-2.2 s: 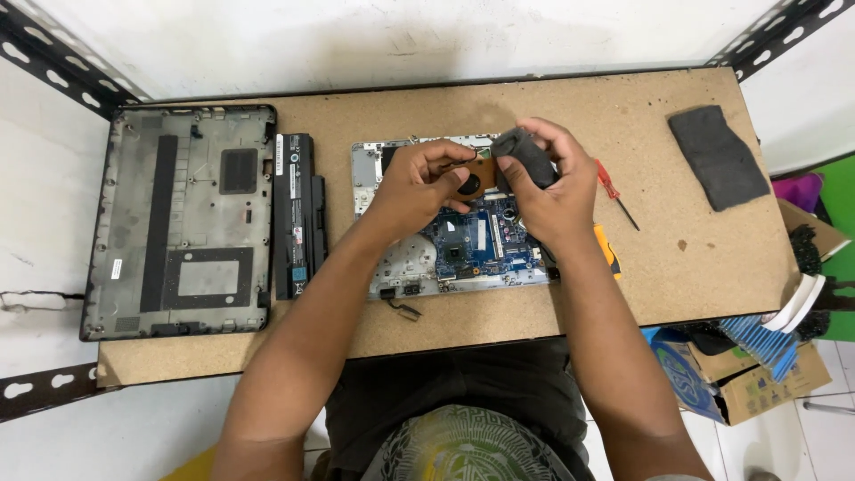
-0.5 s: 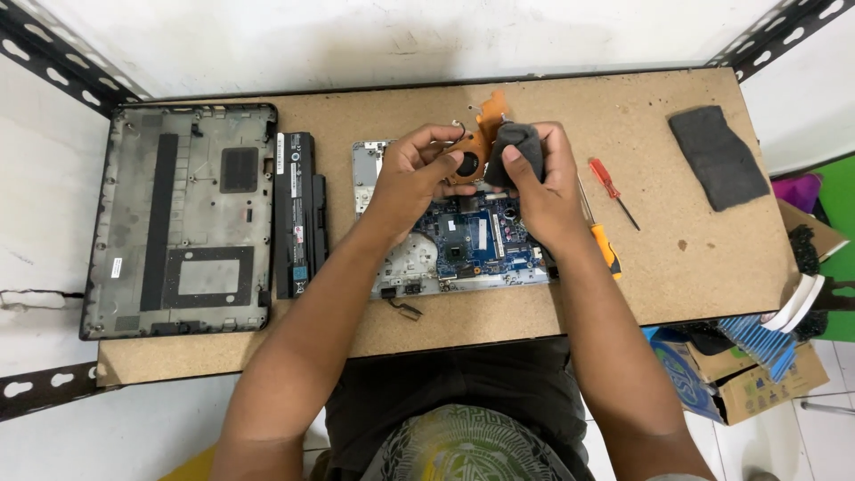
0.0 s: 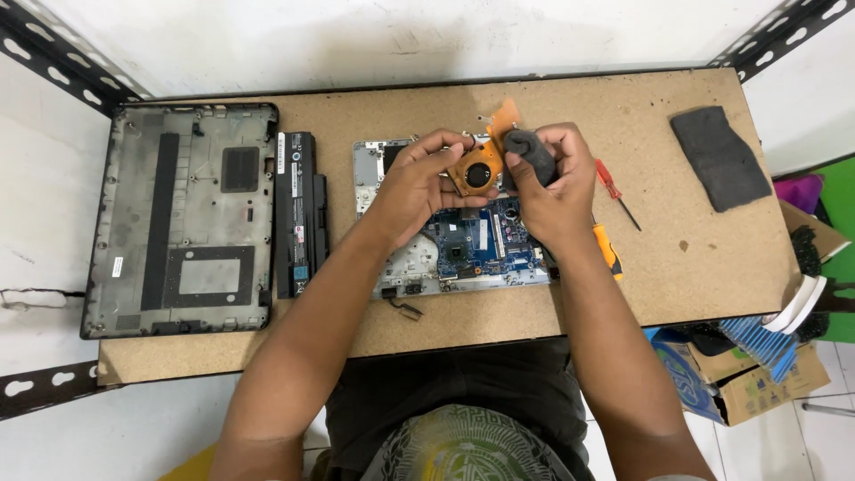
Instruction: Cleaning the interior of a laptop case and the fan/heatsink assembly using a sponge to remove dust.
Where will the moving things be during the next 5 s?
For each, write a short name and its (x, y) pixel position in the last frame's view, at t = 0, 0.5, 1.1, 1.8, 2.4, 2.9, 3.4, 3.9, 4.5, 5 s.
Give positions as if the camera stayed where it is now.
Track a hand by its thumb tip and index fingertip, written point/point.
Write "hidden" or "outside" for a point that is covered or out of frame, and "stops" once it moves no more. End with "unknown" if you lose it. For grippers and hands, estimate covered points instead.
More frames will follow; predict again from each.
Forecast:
copper fan and heatsink assembly: (489, 154) (501, 153) (512, 150) (505, 138) (496, 128) (497, 130) (495, 129) (501, 133) (497, 140) (505, 137)
dark grey sponge: (529, 155) (549, 150) (560, 149) (564, 141) (543, 153) (532, 154) (535, 156) (526, 166) (521, 171) (534, 161)
left hand: (463, 149)/(477, 146) (466, 156)/(483, 147) (472, 158)/(493, 169) (465, 157)/(492, 146) (461, 152)/(482, 138) (467, 159)/(484, 135) (467, 159)/(482, 133) (483, 173)/(492, 133) stops
right hand: (519, 150)/(536, 145) (535, 141)/(551, 138) (549, 136)/(565, 137) (558, 127)/(570, 127) (545, 146)/(546, 133) (512, 151)/(517, 148) (518, 152)/(549, 129) (499, 169)/(501, 154) (498, 159)/(499, 157) (513, 149)/(511, 145)

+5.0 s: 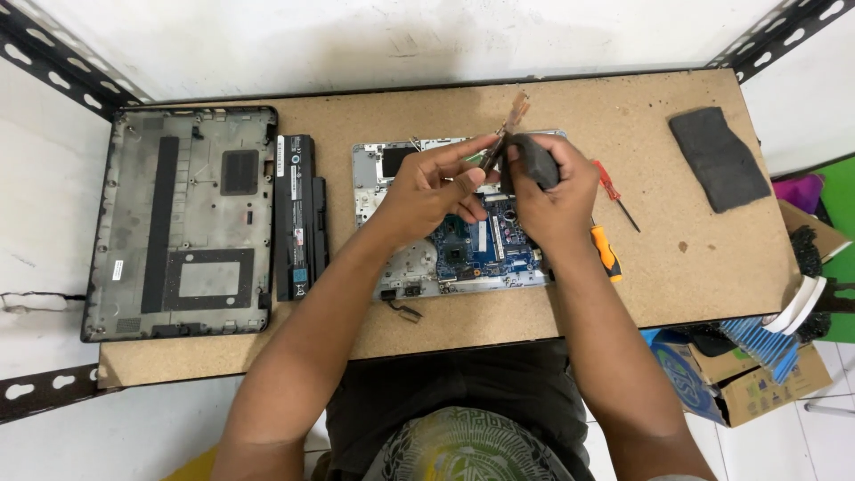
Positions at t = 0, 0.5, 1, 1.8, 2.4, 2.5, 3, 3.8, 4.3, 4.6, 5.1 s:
copper fan and heatsink assembly: (504, 138) (502, 135) (498, 134) (503, 129) (499, 126) (506, 128) (501, 136) (461, 118) (473, 139) (489, 144) (482, 137)
dark grey sponge: (533, 162) (528, 163) (518, 172) (531, 159) (550, 155) (544, 159) (547, 158) (535, 159) (522, 164) (527, 165) (513, 169)
left hand: (481, 175)/(488, 133) (479, 173)/(486, 132) (479, 169)/(482, 129) (480, 172)/(486, 131) (481, 172)/(469, 115) (487, 175)/(473, 117) (489, 191)/(474, 123) (467, 148)/(480, 121) (480, 165)/(485, 134) (492, 180)/(495, 143) (480, 159)/(486, 136)
right hand: (511, 150)/(510, 146) (503, 160)/(506, 154) (485, 169)/(487, 164) (507, 155)/(507, 149) (525, 144)/(526, 145) (512, 146)/(517, 151) (502, 149)/(512, 152) (507, 152)/(508, 146) (493, 158)/(495, 150) (491, 161)/(497, 151) (497, 170)/(488, 162)

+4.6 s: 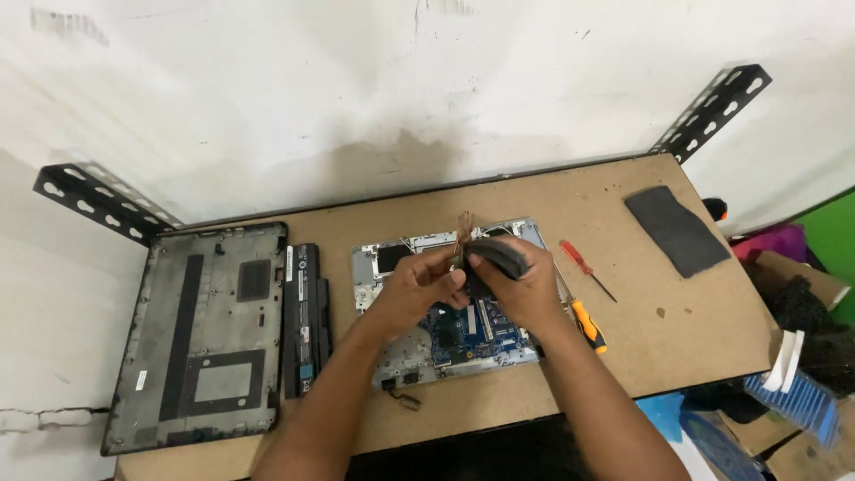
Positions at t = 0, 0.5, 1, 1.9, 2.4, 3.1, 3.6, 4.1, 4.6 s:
copper fan and heatsink assembly: (462, 244) (456, 238) (453, 247) (463, 241) (440, 230) (444, 248) (448, 264) (449, 263) (447, 258)
dark grey sponge: (496, 259) (486, 263) (495, 259) (499, 257) (501, 252) (499, 250) (488, 258) (523, 241) (488, 257)
left hand: (467, 275)/(469, 242) (455, 258)/(461, 236) (464, 275)/(468, 243) (466, 271)/(464, 234) (441, 247)/(448, 237) (453, 259)/(456, 258) (444, 242)/(460, 277) (427, 240)/(451, 276) (419, 235)/(456, 270)
right hand: (465, 259)/(469, 250) (472, 265)/(463, 259) (473, 256)/(472, 251) (479, 255)/(473, 244) (482, 246)/(479, 242) (486, 248)/(490, 238) (470, 261)/(476, 252) (498, 244)/(505, 230) (463, 262)/(471, 251)

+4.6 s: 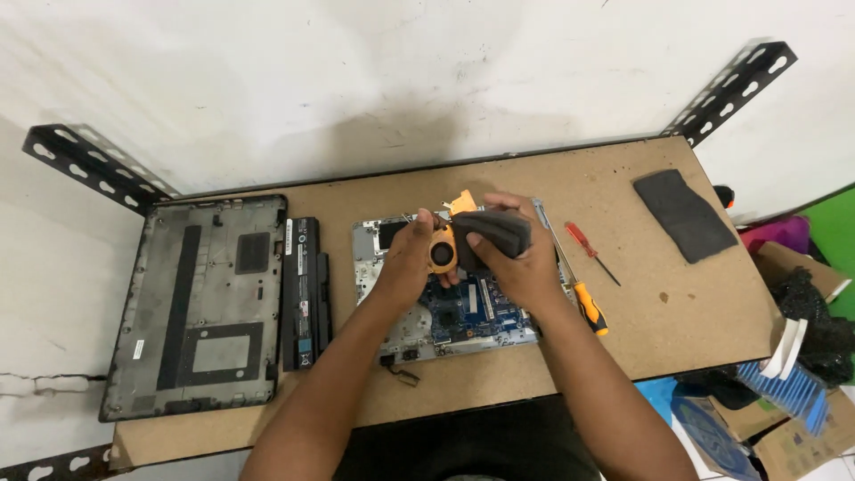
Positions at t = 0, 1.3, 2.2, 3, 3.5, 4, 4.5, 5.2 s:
copper fan and heatsink assembly: (449, 234) (445, 231) (450, 233) (450, 220) (451, 241) (454, 251) (452, 243) (458, 239)
dark grey sponge: (490, 234) (494, 234) (508, 225) (482, 242) (499, 229) (507, 231) (501, 230) (500, 236)
left hand: (421, 210)/(458, 247) (416, 215)/(446, 231) (429, 214)/(451, 239) (463, 236)/(451, 235) (467, 248)/(453, 249) (474, 263)/(457, 261) (468, 252)/(452, 251) (452, 235)/(447, 244)
right hand: (465, 239)/(474, 227) (467, 238)/(483, 206) (482, 227)/(505, 199) (454, 254)/(465, 227) (466, 235)/(477, 220) (476, 229)/(490, 226) (474, 234)/(485, 223) (471, 241)/(483, 235)

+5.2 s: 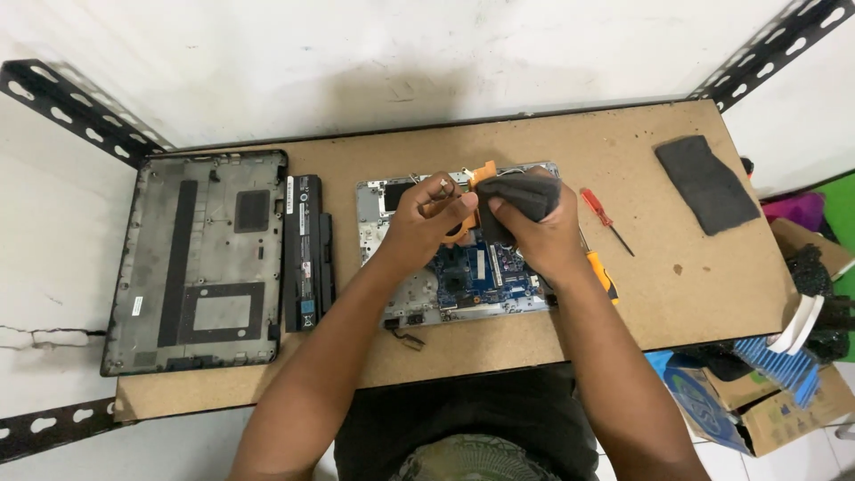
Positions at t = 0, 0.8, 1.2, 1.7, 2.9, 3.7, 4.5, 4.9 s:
copper fan and heatsink assembly: (472, 200) (469, 195) (467, 193) (466, 195) (475, 212) (473, 211) (466, 214) (471, 182)
dark grey sponge: (518, 198) (521, 190) (522, 189) (521, 187) (537, 183) (550, 181) (548, 183) (526, 187)
left hand: (466, 195)/(460, 206) (467, 201)/(465, 201) (464, 196)/(456, 196) (464, 194)/(463, 187) (469, 220)/(475, 213) (462, 203)/(463, 210) (451, 179)/(462, 200) (449, 191)/(459, 165)
right hand: (486, 203)/(500, 196) (499, 188)/(500, 174) (485, 214)/(501, 171) (497, 196)/(502, 174) (516, 181)/(526, 174) (527, 179)/(537, 168) (528, 175)/(534, 178) (499, 180)/(513, 168)

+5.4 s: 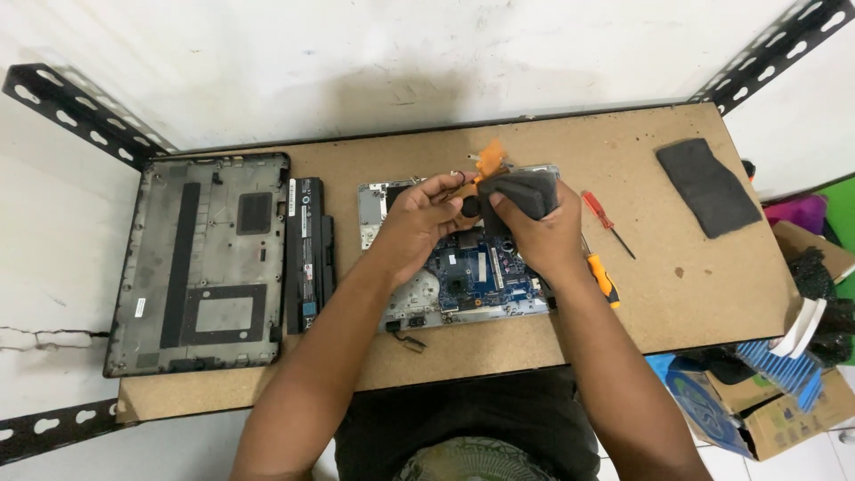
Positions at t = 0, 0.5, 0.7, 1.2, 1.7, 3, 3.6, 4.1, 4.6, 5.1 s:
copper fan and heatsink assembly: (478, 186) (492, 181) (486, 174) (486, 172) (493, 178) (489, 174) (484, 178) (469, 197) (462, 195) (458, 198)
dark grey sponge: (518, 195) (537, 191) (555, 187) (520, 205) (511, 211) (509, 212) (524, 204) (524, 200) (548, 189) (515, 201)
left hand: (461, 201)/(468, 178) (471, 207)/(474, 198) (467, 200)/(466, 191) (465, 198)/(464, 185) (465, 192)/(466, 182) (464, 202)/(468, 190) (483, 210)/(464, 206) (467, 199)/(463, 187) (456, 199)/(460, 175) (466, 205)/(471, 179)
right hand: (484, 194)/(497, 182) (514, 182)/(528, 189) (532, 177)/(545, 183) (494, 199)/(497, 183) (483, 209)/(483, 193) (484, 212)/(483, 201) (495, 200)/(505, 188) (495, 203)/(499, 182) (530, 181)/(542, 165) (499, 193)/(510, 187)

